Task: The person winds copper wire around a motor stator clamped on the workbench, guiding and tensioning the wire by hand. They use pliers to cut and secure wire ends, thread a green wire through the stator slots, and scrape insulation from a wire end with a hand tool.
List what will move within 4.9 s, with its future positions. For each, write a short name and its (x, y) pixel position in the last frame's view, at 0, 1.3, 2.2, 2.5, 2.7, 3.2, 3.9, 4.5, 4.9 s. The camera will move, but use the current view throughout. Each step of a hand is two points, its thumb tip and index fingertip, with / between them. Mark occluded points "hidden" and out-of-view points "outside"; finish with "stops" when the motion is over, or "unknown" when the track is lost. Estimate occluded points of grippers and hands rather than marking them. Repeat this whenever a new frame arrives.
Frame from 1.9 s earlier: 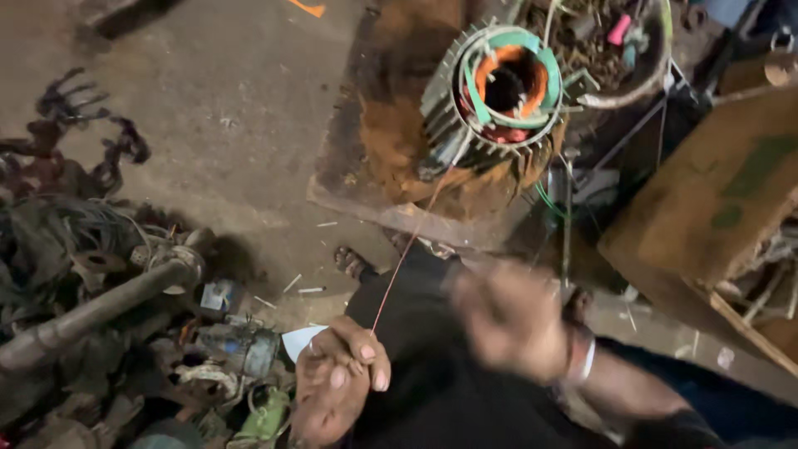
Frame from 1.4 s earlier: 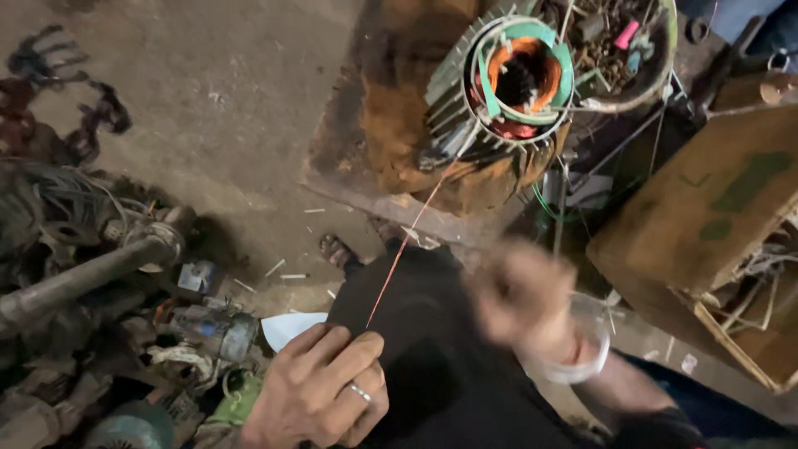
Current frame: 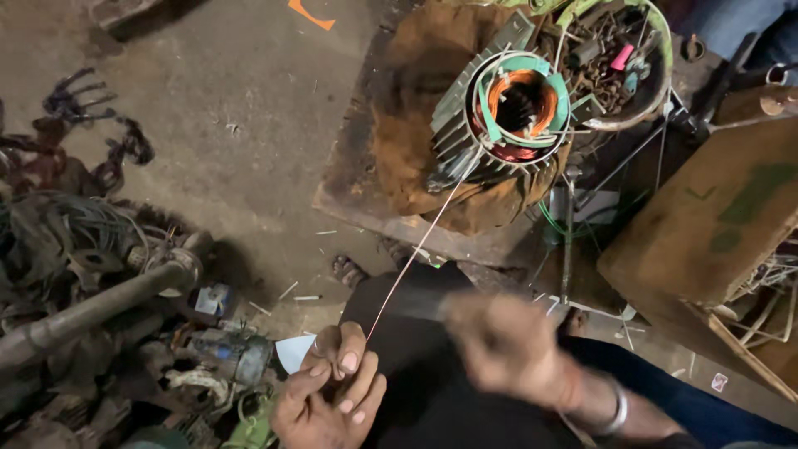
flat metal scraping blade: (439, 307) (420, 341) (431, 301) (500, 231) (447, 260) (490, 215) (398, 347) (428, 301) (481, 225)
thin copper wire lead: (411, 259) (411, 255) (402, 258) (354, 207) (397, 251) (404, 258) (399, 257) stops
left hand: (318, 375)/(335, 375) (368, 408)/(359, 397) (292, 382)/(318, 388) (300, 289)/(290, 279) (344, 315)/(352, 330) (349, 348)/(357, 370) (343, 340)/(351, 361) (345, 337)/(351, 351) (329, 329)/(333, 361)
right hand: (475, 292)/(485, 305) (474, 311)/(476, 314) (458, 298)/(464, 291) (515, 261)/(513, 250) (461, 295)/(458, 284) (491, 274)/(481, 255) (466, 306)/(458, 310) (482, 294)/(465, 274) (475, 281)/(466, 272)

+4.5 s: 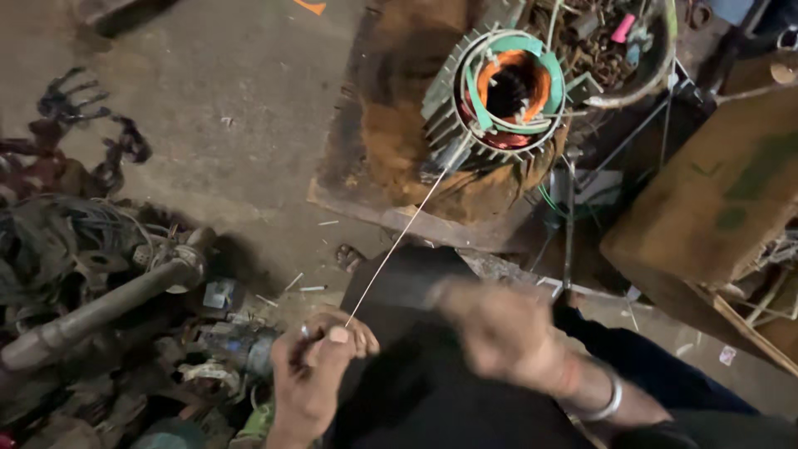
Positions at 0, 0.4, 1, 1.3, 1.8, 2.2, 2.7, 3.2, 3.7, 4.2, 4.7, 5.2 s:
flat metal scraping blade: (426, 293) (478, 214) (507, 241) (462, 255) (434, 281) (428, 279) (493, 241) (476, 198) (485, 239) (430, 327) (467, 246) (467, 247)
thin copper wire lead: (395, 246) (394, 247) (359, 213) (395, 208) (388, 245) (387, 247) (392, 252) (405, 250) (404, 241) (401, 243) (378, 194) (373, 227)
left hand: (344, 332)/(351, 345) (329, 324)/(334, 356) (319, 332)/(317, 286) (311, 303)/(311, 309) (339, 342)/(343, 367) (343, 342)/(349, 364) (350, 331)/(343, 333) (352, 339)/(348, 331) (356, 330)/(341, 349) (329, 343)/(338, 360) (317, 279)/(328, 270) (221, 182)/(207, 189)
right hand: (481, 283)/(462, 264) (474, 270)/(464, 261) (511, 275)/(510, 253) (477, 292)/(476, 272) (459, 288)/(457, 281) (456, 288)/(446, 275) (478, 274)/(481, 276) (468, 265)/(461, 249) (462, 271)/(452, 258) (465, 300)/(462, 290) (484, 274)/(482, 255) (486, 270)/(485, 254)

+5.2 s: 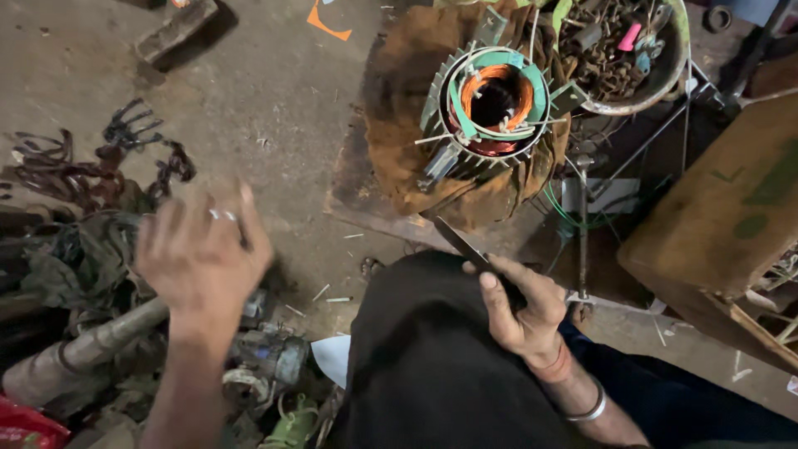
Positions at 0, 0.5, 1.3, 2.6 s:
flat metal scraping blade: (471, 254) (446, 271) (478, 249) (484, 211)
thin copper wire lead: (378, 234) (377, 260) (396, 259) (394, 257)
left hand: (240, 193)/(228, 199) (333, 345)/(341, 358) (348, 347)/(351, 360) (340, 328)/(320, 350)
right hand: (490, 277)/(490, 261) (460, 282)/(448, 273) (468, 274)/(454, 264) (496, 266)/(485, 244)

